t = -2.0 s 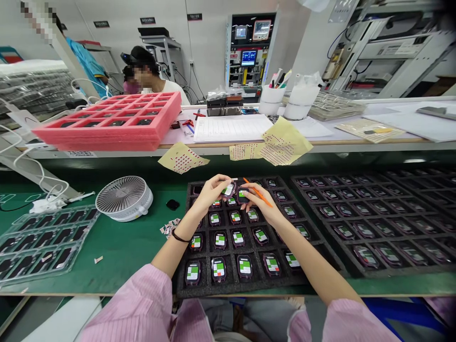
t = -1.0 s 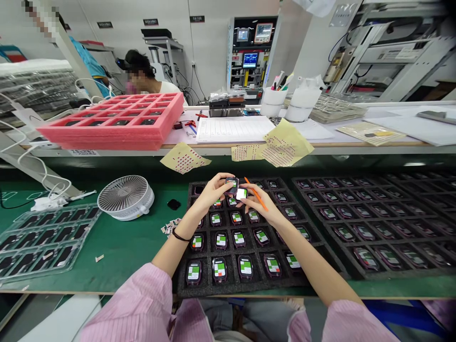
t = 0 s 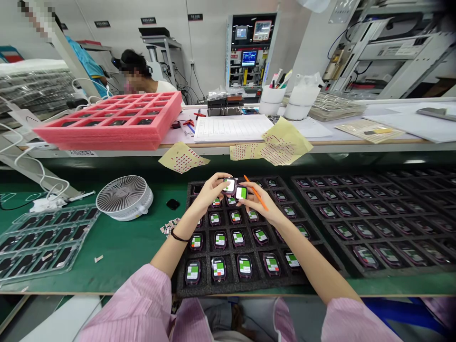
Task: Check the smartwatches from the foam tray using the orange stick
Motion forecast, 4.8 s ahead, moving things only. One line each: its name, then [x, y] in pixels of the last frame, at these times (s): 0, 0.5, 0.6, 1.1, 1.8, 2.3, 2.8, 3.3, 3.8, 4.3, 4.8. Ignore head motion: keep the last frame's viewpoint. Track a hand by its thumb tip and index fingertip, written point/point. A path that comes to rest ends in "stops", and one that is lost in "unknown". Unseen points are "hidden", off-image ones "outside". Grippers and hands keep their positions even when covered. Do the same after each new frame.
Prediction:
left hand: [232, 182]/[232, 179] [240, 191]/[235, 182] [240, 193]/[236, 181] [235, 182]/[231, 184] [237, 190]/[235, 179] [234, 186]/[236, 178] [238, 189]/[233, 181] [234, 180]/[230, 182] [235, 186]/[234, 175] stops
right hand: [240, 200]/[240, 186] [246, 189]/[247, 188] [245, 191]/[246, 187] [244, 192]/[245, 188] [242, 196]/[244, 185] [245, 191]/[245, 185] [242, 195]/[245, 187] [239, 200]/[242, 188] [242, 195]/[244, 186] [243, 195]/[244, 186] [245, 191]/[244, 185]

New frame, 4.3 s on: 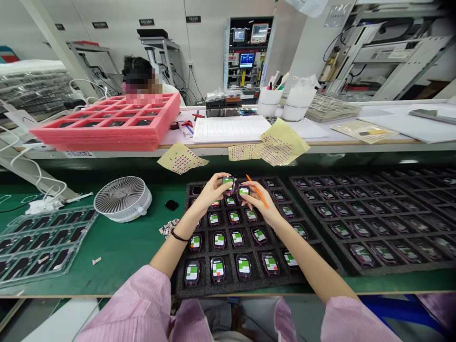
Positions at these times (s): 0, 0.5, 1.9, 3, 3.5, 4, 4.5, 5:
orange stick: [257, 191] [258, 192] [261, 200] [273, 193] [274, 195] [274, 197] stops
purple smartwatch: [228, 183] [227, 183] [235, 197] [231, 191] stops
left hand: [234, 183]/[231, 178] [234, 185]/[231, 178] [242, 205]/[248, 187] [236, 198]/[239, 183] stops
right hand: [241, 195]/[243, 186] [244, 191]/[243, 186] [246, 195]/[236, 189] [277, 179]/[262, 194] [278, 180]/[261, 197] [276, 182]/[261, 198] [278, 183]/[262, 200] [274, 184]/[259, 200]

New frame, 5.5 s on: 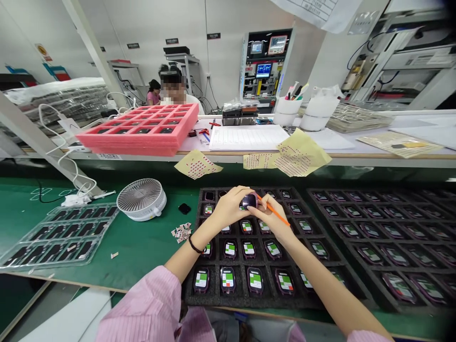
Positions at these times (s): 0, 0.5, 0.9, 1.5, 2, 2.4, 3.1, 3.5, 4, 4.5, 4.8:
orange stick: [273, 210] [279, 210] [280, 209] [280, 208] [279, 204] [276, 199] [267, 185] [261, 203] [267, 208] [270, 208] [260, 207]
purple smartwatch: [244, 202] [245, 198] [245, 200] [252, 196] [243, 187] [238, 184] [226, 173] [239, 184] [244, 187] [246, 187] [242, 185]
purple smartwatch: [252, 200] [256, 198] [256, 198] [261, 195] [261, 195] [260, 192] [254, 193] hidden hidden hidden hidden
left hand: [253, 208]/[257, 194] [257, 209]/[258, 190] [256, 208]/[260, 191] [256, 205]/[263, 196] [247, 196]/[246, 180] [242, 193]/[240, 175] [226, 176]/[227, 166] [234, 181]/[242, 181] [239, 186]/[246, 174] [242, 186]/[247, 176] [238, 182]/[247, 183]
right hand: [248, 210]/[266, 209] [256, 206]/[271, 209] [257, 204]/[272, 210] [259, 202]/[274, 208] [263, 197]/[275, 206] [260, 193]/[273, 201] [253, 182]/[266, 190] [242, 199]/[255, 215] [251, 199]/[250, 210] [254, 199]/[247, 205] [250, 201]/[239, 203]

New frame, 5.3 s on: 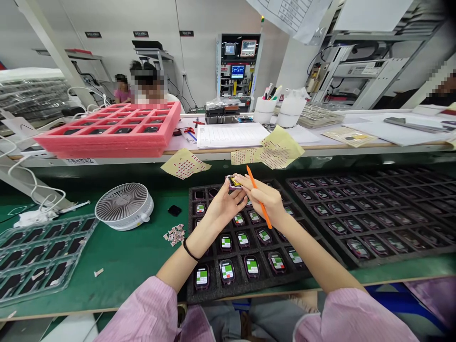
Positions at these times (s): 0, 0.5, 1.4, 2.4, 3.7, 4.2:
orange stick: [259, 198] [252, 201] [260, 205] [274, 180] [273, 185] [275, 184]
purple smartwatch: [234, 182] [236, 185] [244, 191] [245, 185] hidden hidden
purple smartwatch: hidden hidden hidden [258, 186] [248, 187] [250, 186]
left hand: [229, 177]/[237, 181] [230, 179]/[240, 183] [238, 185]/[244, 190] [252, 189]/[250, 186] [249, 182]/[249, 181] [256, 187]/[252, 183]
right hand: [245, 193]/[235, 185] [240, 198]/[235, 203] [248, 200]/[243, 203] [270, 182]/[269, 182] [265, 180]/[261, 180] [266, 185]/[262, 181]

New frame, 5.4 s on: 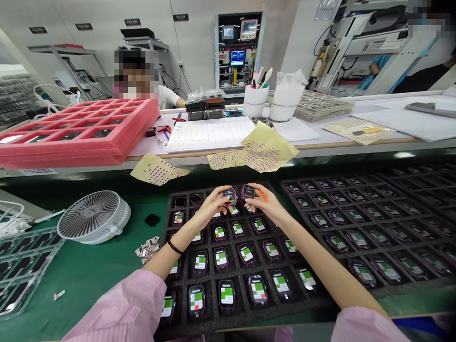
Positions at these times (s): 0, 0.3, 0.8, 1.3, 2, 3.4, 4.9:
purple smartwatch: [249, 192] [246, 194] [245, 196] [247, 199] [245, 197] [247, 198] [253, 201]
left hand: [230, 197]/[232, 188] [232, 200]/[231, 189] [233, 199]/[232, 191] [231, 197]/[234, 193] [234, 202]/[232, 191] [234, 203]/[232, 190] [230, 195]/[231, 197]

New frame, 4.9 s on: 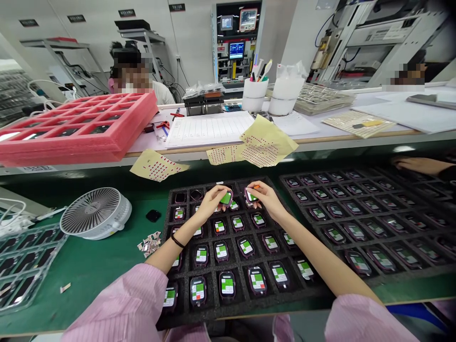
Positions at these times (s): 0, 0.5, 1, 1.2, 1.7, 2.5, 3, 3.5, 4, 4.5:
orange stick: [255, 188] [254, 189] [253, 189] [254, 190] [254, 190] [254, 190] [254, 192] [253, 194] [248, 186] [246, 194]
purple smartwatch: [225, 198] [227, 196] [224, 197] [226, 197] [229, 194] [228, 195] [241, 195] [236, 201] [230, 196] [232, 200]
purple smartwatch: [252, 195] [244, 193] [244, 194] [247, 195] [244, 192] [247, 194] [251, 194] [242, 200] [237, 194] [240, 198]
left hand: [229, 190]/[230, 192] [230, 191]/[230, 189] [231, 191]/[229, 191] [228, 189]/[230, 190] [227, 190]/[231, 188] [233, 197]/[231, 187] [237, 203]/[242, 189] [238, 207]/[246, 194] [236, 203]/[237, 186] [239, 208]/[241, 189]
right hand: [246, 189]/[248, 189] [242, 201]/[242, 186] [244, 193]/[242, 187] [245, 192]/[244, 188] [244, 197]/[243, 186] [246, 191]/[246, 187] [249, 186]/[245, 186] [246, 195]/[241, 188] [238, 192]/[232, 181] [241, 198]/[233, 189]

